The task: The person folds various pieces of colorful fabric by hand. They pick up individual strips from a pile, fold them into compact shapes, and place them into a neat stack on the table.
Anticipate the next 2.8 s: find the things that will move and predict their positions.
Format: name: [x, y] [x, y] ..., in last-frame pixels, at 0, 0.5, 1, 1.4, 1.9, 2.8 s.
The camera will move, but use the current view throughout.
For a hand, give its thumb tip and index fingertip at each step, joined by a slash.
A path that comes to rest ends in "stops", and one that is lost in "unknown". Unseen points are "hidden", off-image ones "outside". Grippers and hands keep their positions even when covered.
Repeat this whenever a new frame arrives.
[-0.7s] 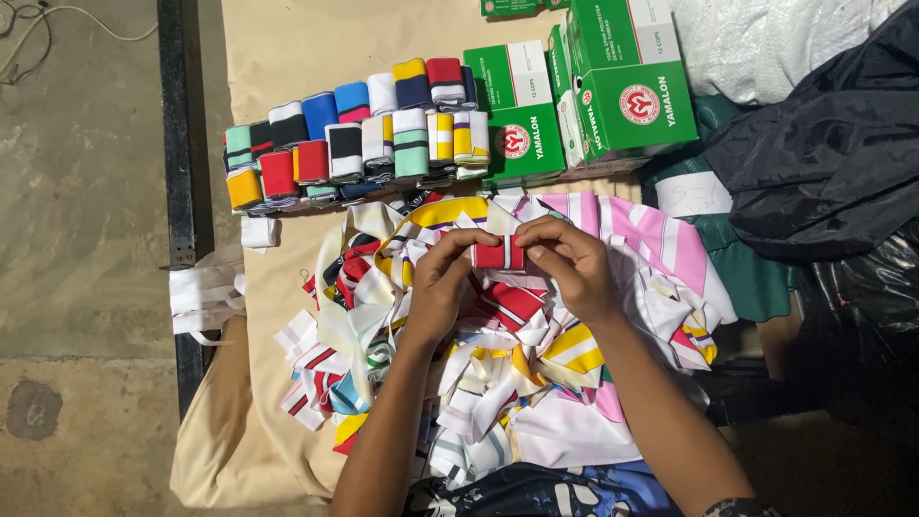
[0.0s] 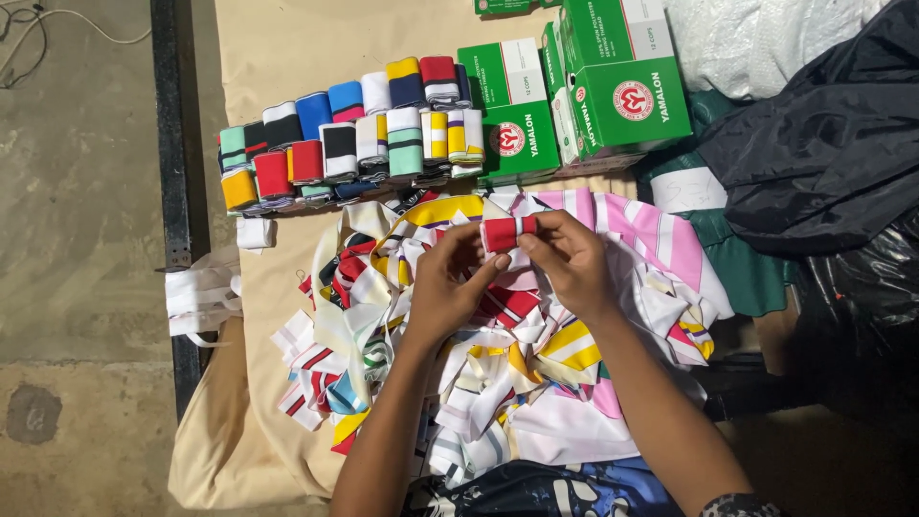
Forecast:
red fabric strip with white stripes: [508, 233] [499, 234] [497, 245] [507, 240] [525, 251] [660, 156]
left hand: [505, 260]/[488, 225] [486, 248]/[481, 231] [486, 254]/[484, 228] [500, 260]/[484, 226] [530, 276]/[521, 265] [540, 346]/[548, 334]
right hand: [528, 239]/[524, 229] [519, 247]/[517, 233] [527, 246]/[511, 235] [521, 240]/[516, 227] [537, 243]/[536, 226] [796, 115]/[814, 66]

